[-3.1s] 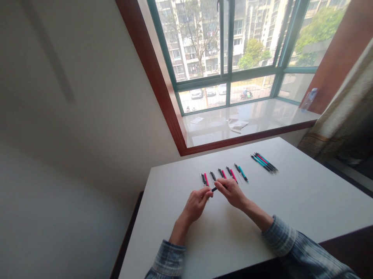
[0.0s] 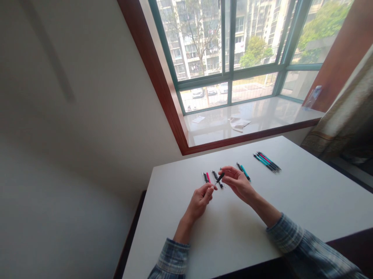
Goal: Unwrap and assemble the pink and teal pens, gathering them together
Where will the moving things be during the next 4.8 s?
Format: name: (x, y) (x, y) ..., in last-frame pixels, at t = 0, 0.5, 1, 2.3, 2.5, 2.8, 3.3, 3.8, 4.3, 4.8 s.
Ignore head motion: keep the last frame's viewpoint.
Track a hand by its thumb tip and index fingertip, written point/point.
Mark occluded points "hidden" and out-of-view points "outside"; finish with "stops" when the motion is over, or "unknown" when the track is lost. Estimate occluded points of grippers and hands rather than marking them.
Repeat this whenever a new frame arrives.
black pen grip section: (220, 177) (225, 173) (215, 201) (213, 206) (219, 204) (220, 204) (214, 203) (212, 202) (214, 205) (214, 205)
thin ink refill: (215, 184) (198, 175) (188, 174) (189, 174) (189, 174) (189, 174) (189, 174) (191, 175) (194, 175) (215, 191)
left hand: (213, 188)/(217, 191) (199, 181)/(201, 184) (190, 181)/(192, 183) (190, 181)/(193, 183) (190, 181)/(193, 183) (191, 180)/(193, 183) (191, 180)/(193, 183) (192, 180)/(195, 183) (195, 181)/(198, 185) (215, 193)/(215, 199)
right hand: (224, 177)/(223, 170) (228, 171)/(227, 167) (215, 202)/(212, 202) (219, 207)/(214, 208) (224, 212)/(211, 203) (227, 213)/(213, 201) (221, 210)/(209, 194) (218, 210)/(208, 191) (217, 208)/(209, 193) (219, 191)/(218, 188)

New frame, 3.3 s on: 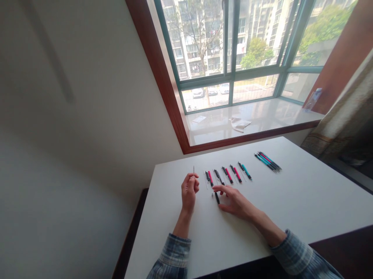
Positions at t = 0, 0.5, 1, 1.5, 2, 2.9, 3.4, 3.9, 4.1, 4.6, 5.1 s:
thin ink refill: (194, 170) (195, 171) (198, 172) (218, 187) (214, 180) (204, 180) (202, 179) (203, 179) (204, 179) (204, 179) (208, 181)
left hand: (195, 176)/(197, 179) (197, 177)/(199, 180) (199, 177)/(201, 181) (218, 189)/(219, 195) (212, 185)/(213, 190) (208, 187)/(206, 190) (207, 185)/(205, 188) (208, 185)/(206, 189) (208, 186)/(206, 189) (209, 186)/(207, 189) (206, 185)/(208, 191)
right hand: (224, 205)/(213, 190) (221, 206)/(211, 187) (220, 204)/(213, 189) (223, 187)/(221, 184) (228, 181)/(226, 180) (212, 206)/(214, 206) (212, 201)/(214, 203) (214, 198)/(214, 200) (215, 197)/(214, 199) (216, 197)/(213, 197) (216, 187)/(213, 186)

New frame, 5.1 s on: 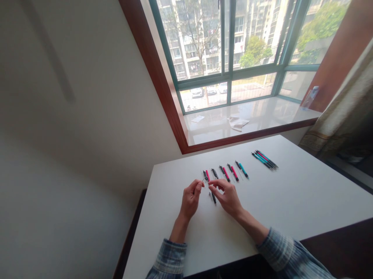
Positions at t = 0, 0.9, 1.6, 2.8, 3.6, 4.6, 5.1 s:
clear pen barrel with black clip: hidden hidden hidden hidden hidden (197, 192) (211, 192)
thin ink refill: (203, 180) (214, 183) (205, 203) (209, 208) (210, 214) stops
left hand: (201, 184)/(204, 190) (208, 188)/(209, 196) (191, 182)/(197, 189) (192, 183)/(198, 190) (193, 183)/(198, 189) (197, 182)/(197, 182) (202, 186)/(201, 186)
right hand: (211, 186)/(208, 185) (221, 175)/(219, 177) (210, 212)/(205, 206) (210, 212)/(208, 216) (220, 200)/(215, 198) (216, 202)/(214, 202) (218, 200)/(220, 198)

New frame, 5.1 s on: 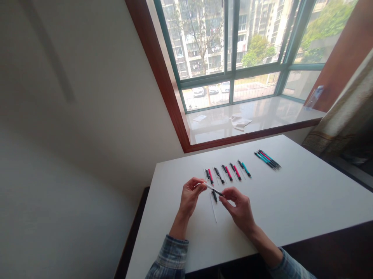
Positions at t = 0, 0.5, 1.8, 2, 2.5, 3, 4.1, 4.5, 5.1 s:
clear pen barrel with black clip: (214, 190) (219, 187) (222, 205) (221, 206) (218, 209) stops
left hand: (206, 184)/(204, 184) (212, 189)/(213, 187) (207, 184)/(205, 183) (206, 184)/(206, 184) (211, 194)/(211, 194) (215, 204)/(215, 206) (209, 200)/(211, 200) stops
right hand: (221, 197)/(223, 196) (224, 190)/(227, 188) (227, 204)/(223, 205) (226, 206)/(221, 206) (226, 208)/(221, 205) (227, 207)/(222, 205) (226, 208)/(221, 204) (226, 208)/(220, 202) (226, 207)/(220, 201)

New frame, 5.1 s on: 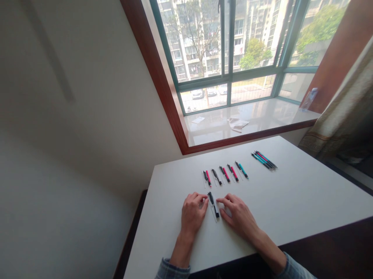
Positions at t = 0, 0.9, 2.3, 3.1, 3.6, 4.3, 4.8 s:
teal pen with black grip: (261, 161) (261, 161) (255, 158) (246, 154) (200, 173) (202, 178) (203, 179)
left hand: (207, 199)/(209, 200) (208, 198)/(208, 199) (193, 174)/(195, 174) (197, 177)/(199, 177) (199, 175)/(202, 173) (205, 179)/(207, 173) (205, 179)/(207, 179)
right hand: (223, 208)/(217, 203) (223, 209)/(217, 202) (254, 159)/(253, 156) (243, 154)/(243, 150) (203, 180)/(208, 179) (208, 172)/(218, 182) (209, 172)/(219, 181)

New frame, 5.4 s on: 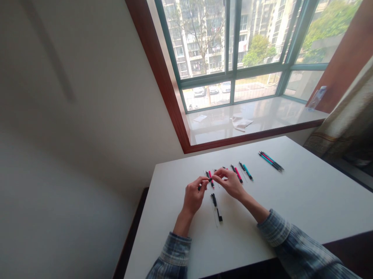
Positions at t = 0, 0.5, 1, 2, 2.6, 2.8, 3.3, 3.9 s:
teal pen with black grip: (206, 182) (205, 182) (204, 183) (205, 183) (215, 187) (215, 186) stops
small silver pen tip: (213, 178) (212, 178) (222, 174) (225, 191) stops
left hand: (208, 181)/(210, 181) (207, 181)/(210, 181) (206, 180)/(208, 181) (210, 183)/(211, 181) (220, 189)/(220, 183) (219, 188)/(220, 185) (220, 187)/(221, 186) (218, 187)/(220, 189)
right hand: (212, 176)/(214, 178) (213, 178)/(212, 175) (224, 178)/(220, 173) (224, 190)/(222, 186) (224, 181)/(231, 189) (225, 180)/(232, 188) (224, 180)/(231, 189) (223, 185)/(226, 187)

